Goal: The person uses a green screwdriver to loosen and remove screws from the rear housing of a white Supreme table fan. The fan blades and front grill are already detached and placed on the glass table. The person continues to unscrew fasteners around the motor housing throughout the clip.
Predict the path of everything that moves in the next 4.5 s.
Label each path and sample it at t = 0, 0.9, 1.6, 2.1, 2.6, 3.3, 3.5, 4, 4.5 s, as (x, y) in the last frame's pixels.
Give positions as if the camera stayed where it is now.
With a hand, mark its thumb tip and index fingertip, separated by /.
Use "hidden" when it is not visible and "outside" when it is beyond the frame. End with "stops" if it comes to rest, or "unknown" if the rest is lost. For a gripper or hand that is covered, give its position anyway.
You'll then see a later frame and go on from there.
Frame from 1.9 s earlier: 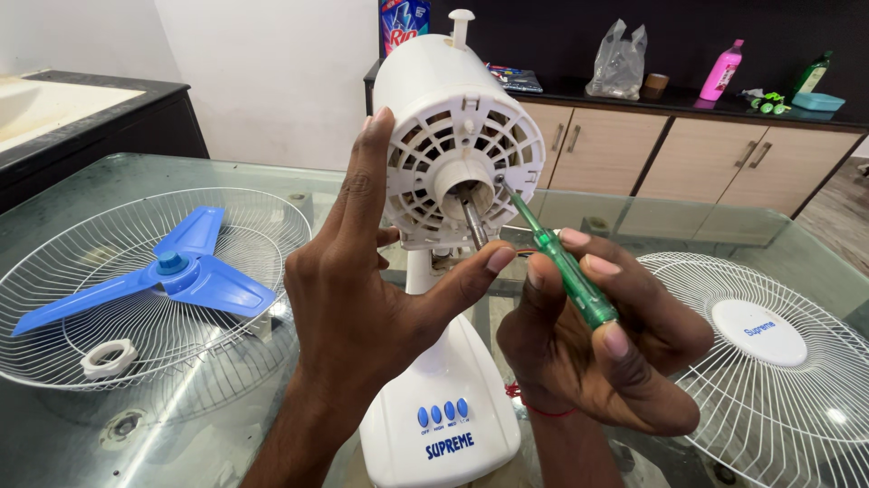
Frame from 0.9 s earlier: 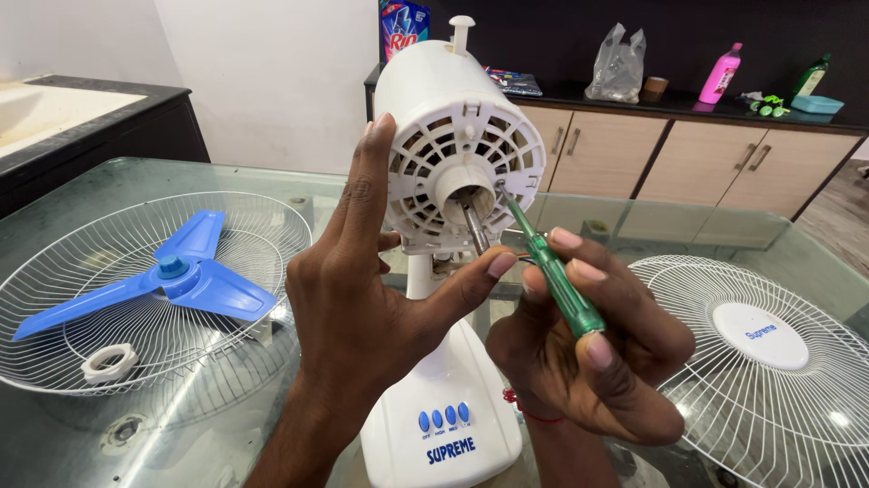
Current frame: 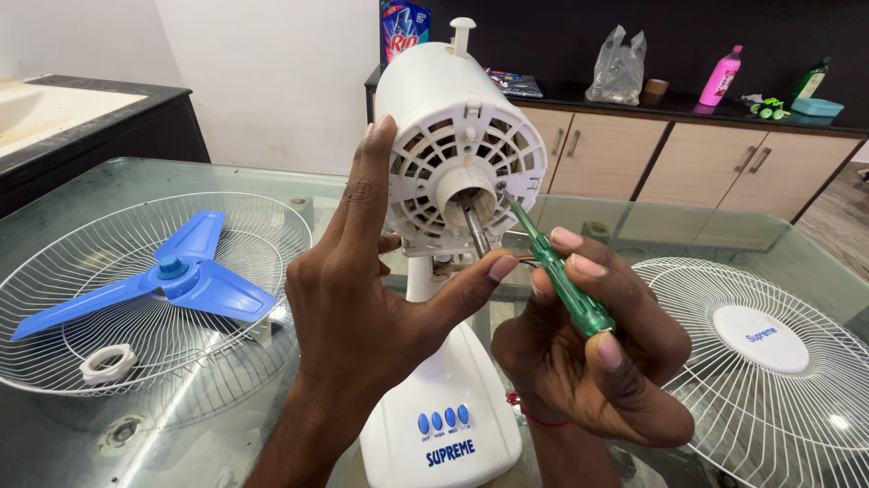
green screwdriver: (559, 272) (561, 273) (567, 267) (574, 262) (558, 270) (560, 271) (565, 271) stops
left hand: (511, 267)/(381, 121) (506, 266)/(378, 121) (507, 263)/(378, 120) (507, 264)/(378, 121) (507, 265)/(378, 123) (506, 268)/(378, 123) (507, 270)/(380, 125) (511, 267)/(381, 124) (500, 282)/(378, 124)
right hand: (537, 273)/(622, 316) (533, 261)/(624, 303) (540, 257)/(630, 311) (542, 265)/(627, 301) (533, 276)/(608, 295) (535, 264)/(624, 308) (537, 271)/(621, 296) (546, 265)/(636, 302) (541, 282)/(629, 308)

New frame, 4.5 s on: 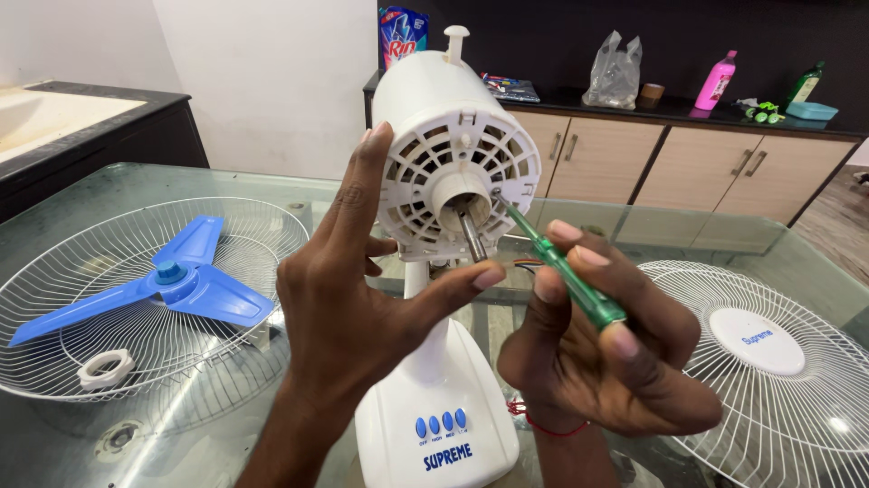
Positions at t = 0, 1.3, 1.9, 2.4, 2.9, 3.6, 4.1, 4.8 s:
green screwdriver: (566, 272) (553, 280) (569, 274) (542, 288) (579, 279) (573, 276) (585, 272) (556, 281)
left hand: (499, 283)/(378, 129) (414, 224)/(369, 124) (411, 226)/(370, 129) (429, 226)/(361, 127) stops
right hand: (539, 283)/(624, 307) (527, 273)/(609, 321) (546, 270)/(634, 320) (509, 272)/(594, 327) (551, 268)/(651, 328) (546, 268)/(635, 323) (559, 260)/(630, 291) (518, 259)/(658, 301)

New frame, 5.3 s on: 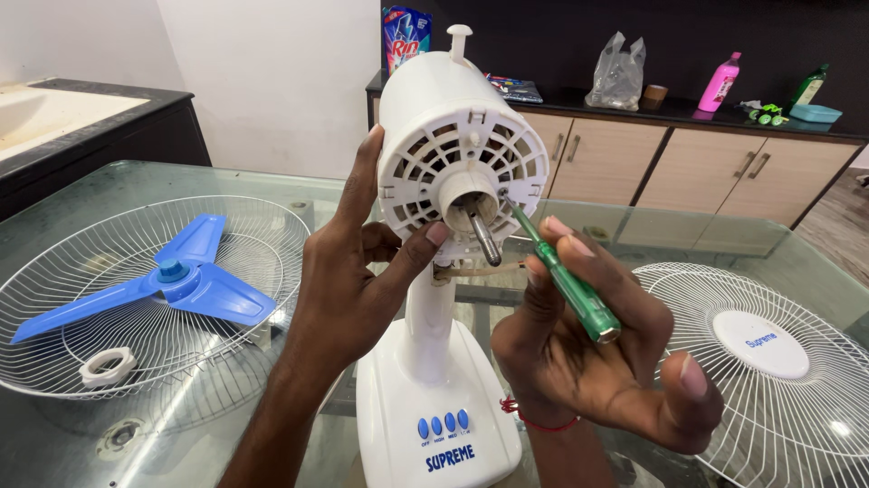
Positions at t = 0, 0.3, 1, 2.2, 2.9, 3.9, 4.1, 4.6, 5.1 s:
green screwdriver: (565, 279) (581, 281) (611, 287) (537, 252) (551, 274) (594, 275) (624, 280) (558, 314) (506, 325)
small metal screw: (504, 192) (505, 192) (506, 194) hidden (505, 200) (509, 230) (512, 240) (414, 283) hidden
left hand: (440, 232)/(370, 126) (440, 233)/(369, 127) (441, 236)/(372, 133) (446, 237)/(372, 131) (443, 238)/(372, 135) (435, 244)/(344, 131) (399, 228)/(335, 153) (397, 284)/(376, 244) (378, 299)/(368, 270)
right hand: (536, 259)/(665, 336) (554, 262)/(668, 335) (573, 239)/(634, 208) (497, 199)/(524, 202) (501, 206)/(521, 200) (523, 234)/(534, 230) (540, 252)/(539, 241) (461, 288)/(447, 291) (417, 285)/(403, 282)

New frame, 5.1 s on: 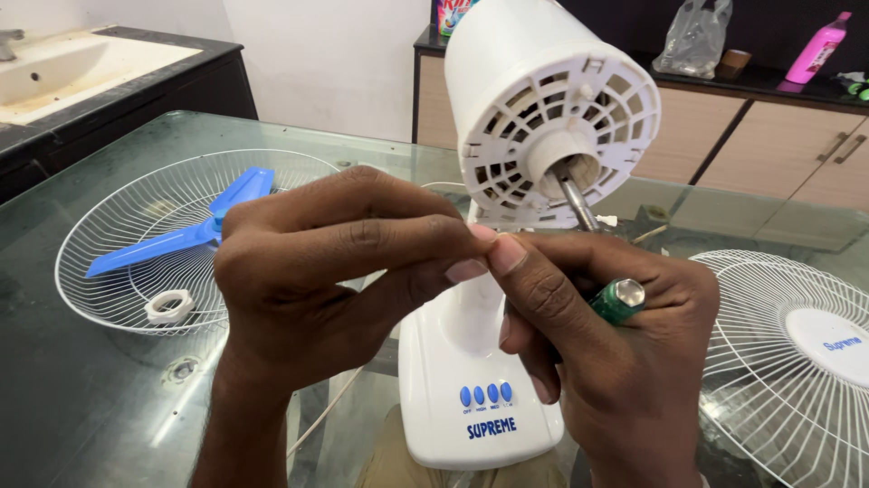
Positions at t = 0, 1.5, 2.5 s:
green screwdriver: (614, 302) (726, 354) (677, 317)
left hand: (471, 260)/(468, 226) (362, 310)/(371, 297) (361, 280)/(369, 268)
right hand: (511, 248)/(491, 244) (621, 373)/(637, 366) (574, 315)/(608, 331)

